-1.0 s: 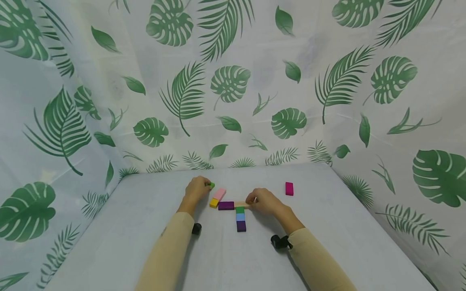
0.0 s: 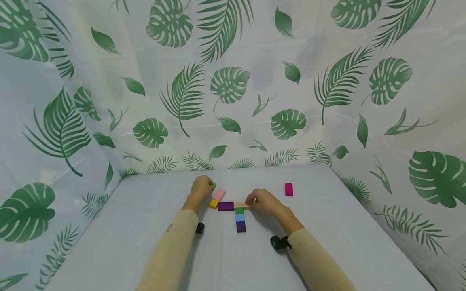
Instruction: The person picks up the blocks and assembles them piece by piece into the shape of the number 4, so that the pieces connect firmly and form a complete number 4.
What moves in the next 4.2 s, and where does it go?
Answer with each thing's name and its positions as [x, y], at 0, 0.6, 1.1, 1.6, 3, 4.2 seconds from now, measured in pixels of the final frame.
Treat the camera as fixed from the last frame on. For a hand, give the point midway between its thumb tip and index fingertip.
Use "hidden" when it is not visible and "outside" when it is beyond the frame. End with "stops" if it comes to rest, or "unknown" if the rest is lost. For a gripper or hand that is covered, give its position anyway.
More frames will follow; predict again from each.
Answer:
small light green block: [214, 186] [217, 186] [218, 185] [219, 185] [223, 185] [225, 187]
left hand: [221, 186] [224, 185] [225, 185] [225, 185] [230, 186] [232, 187]

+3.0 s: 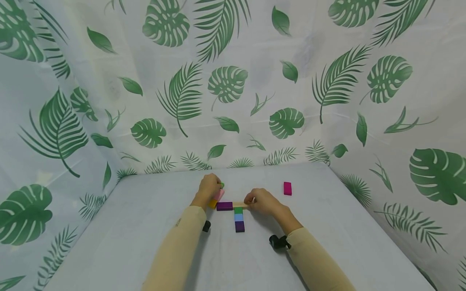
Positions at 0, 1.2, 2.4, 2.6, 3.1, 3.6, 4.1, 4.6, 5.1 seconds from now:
left hand: [229, 186] [231, 187] [232, 187] [232, 187] [232, 187] [232, 187] [231, 186] [232, 186] [233, 198]

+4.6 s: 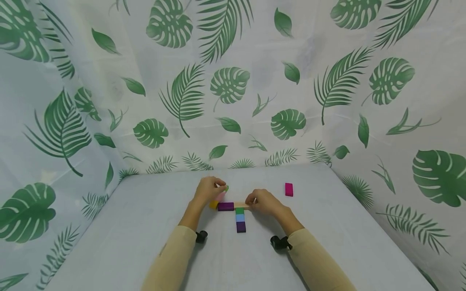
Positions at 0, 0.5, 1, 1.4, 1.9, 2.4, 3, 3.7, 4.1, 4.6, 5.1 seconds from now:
left hand: [234, 186] [234, 199] [235, 205] stops
right hand: [255, 205] [255, 205] [255, 206] [255, 205] [262, 193] [278, 183] [286, 184] [295, 187] [294, 188] [295, 187] [287, 189]

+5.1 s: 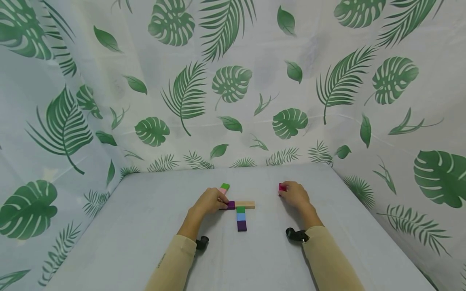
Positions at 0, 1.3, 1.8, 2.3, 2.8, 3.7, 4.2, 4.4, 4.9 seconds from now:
magenta rectangular block: [282, 188] [268, 190] [260, 189] [254, 190] [248, 191] [242, 193] stops
right hand: [288, 189] [273, 191] [265, 191] [260, 191] [253, 192] [248, 194] stops

